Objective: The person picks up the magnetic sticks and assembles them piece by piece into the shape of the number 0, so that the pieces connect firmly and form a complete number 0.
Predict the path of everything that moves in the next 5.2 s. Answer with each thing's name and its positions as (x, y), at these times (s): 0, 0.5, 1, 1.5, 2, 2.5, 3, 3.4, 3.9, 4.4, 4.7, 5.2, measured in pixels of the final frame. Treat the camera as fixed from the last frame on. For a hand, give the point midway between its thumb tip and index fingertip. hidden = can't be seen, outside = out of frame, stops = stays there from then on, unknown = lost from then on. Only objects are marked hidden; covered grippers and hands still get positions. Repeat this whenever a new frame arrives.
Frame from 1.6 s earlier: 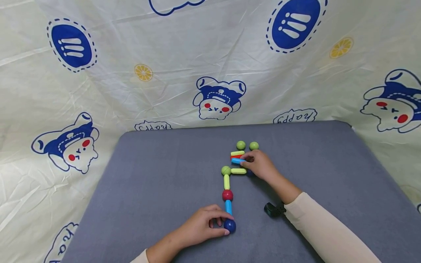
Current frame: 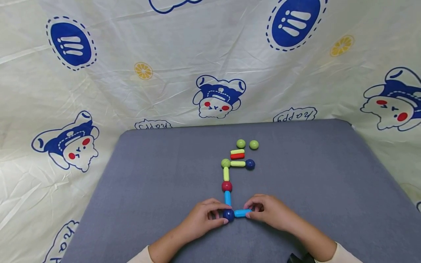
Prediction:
green magnetic ball: (254, 145) (254, 145) (254, 145) (254, 145) (254, 145) (254, 145) (254, 144) (261, 150) (268, 168) (267, 201) (262, 212) (258, 215)
right hand: (251, 211) (251, 213) (251, 208) (256, 178) (262, 154) (260, 145) (258, 143) (265, 148) (272, 166) (270, 199) (266, 209) (263, 212)

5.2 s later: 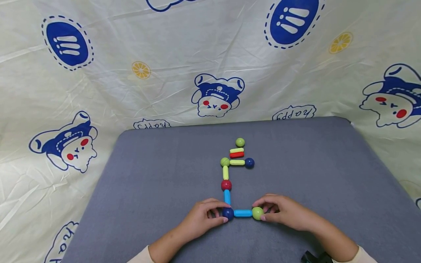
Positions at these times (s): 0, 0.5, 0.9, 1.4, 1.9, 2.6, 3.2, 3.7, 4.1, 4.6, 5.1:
red magnetic stick: (237, 155) (237, 155) (237, 155) (237, 155) (237, 155) (237, 155) (237, 154) (239, 151) (246, 150) (252, 168) (255, 189)
right hand: (262, 210) (262, 208) (262, 192) (259, 174) (253, 158) (246, 151) (245, 154) (247, 151) (254, 151) (258, 167) (259, 185)

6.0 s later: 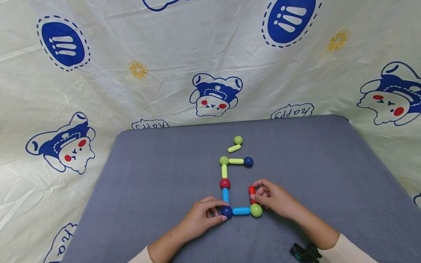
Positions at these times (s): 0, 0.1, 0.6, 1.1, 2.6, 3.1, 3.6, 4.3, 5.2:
green magnetic ball: (238, 140) (238, 140) (238, 140) (238, 140) (238, 140) (238, 140) (238, 140) (236, 137) (252, 155)
left hand: (235, 210) (235, 209) (234, 206) (234, 207) (227, 178) (234, 142) (245, 138) (244, 137) (260, 155)

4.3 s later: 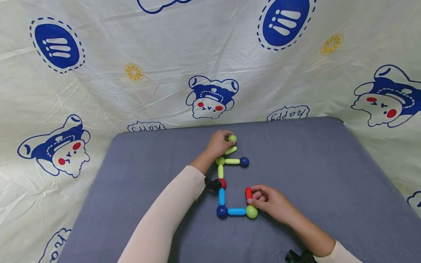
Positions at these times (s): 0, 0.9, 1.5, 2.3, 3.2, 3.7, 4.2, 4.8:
green magnetic ball: (232, 139) (248, 157) (246, 178) (248, 183) stops
left hand: (241, 139) (256, 157) (254, 176) (256, 181) (255, 179) (243, 155) (237, 147) (240, 149)

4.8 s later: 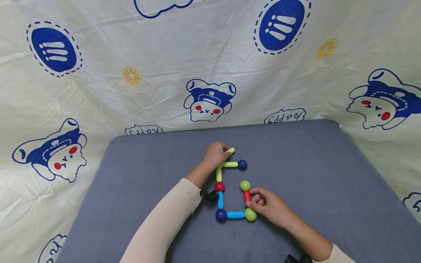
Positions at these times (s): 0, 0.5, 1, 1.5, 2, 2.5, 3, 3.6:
yellow-green magnetic stick: (230, 152) (232, 152) (240, 164) (244, 172) stops
left hand: (238, 151) (240, 152) (248, 162) (250, 170) (250, 174) (250, 173) (249, 167) (238, 168)

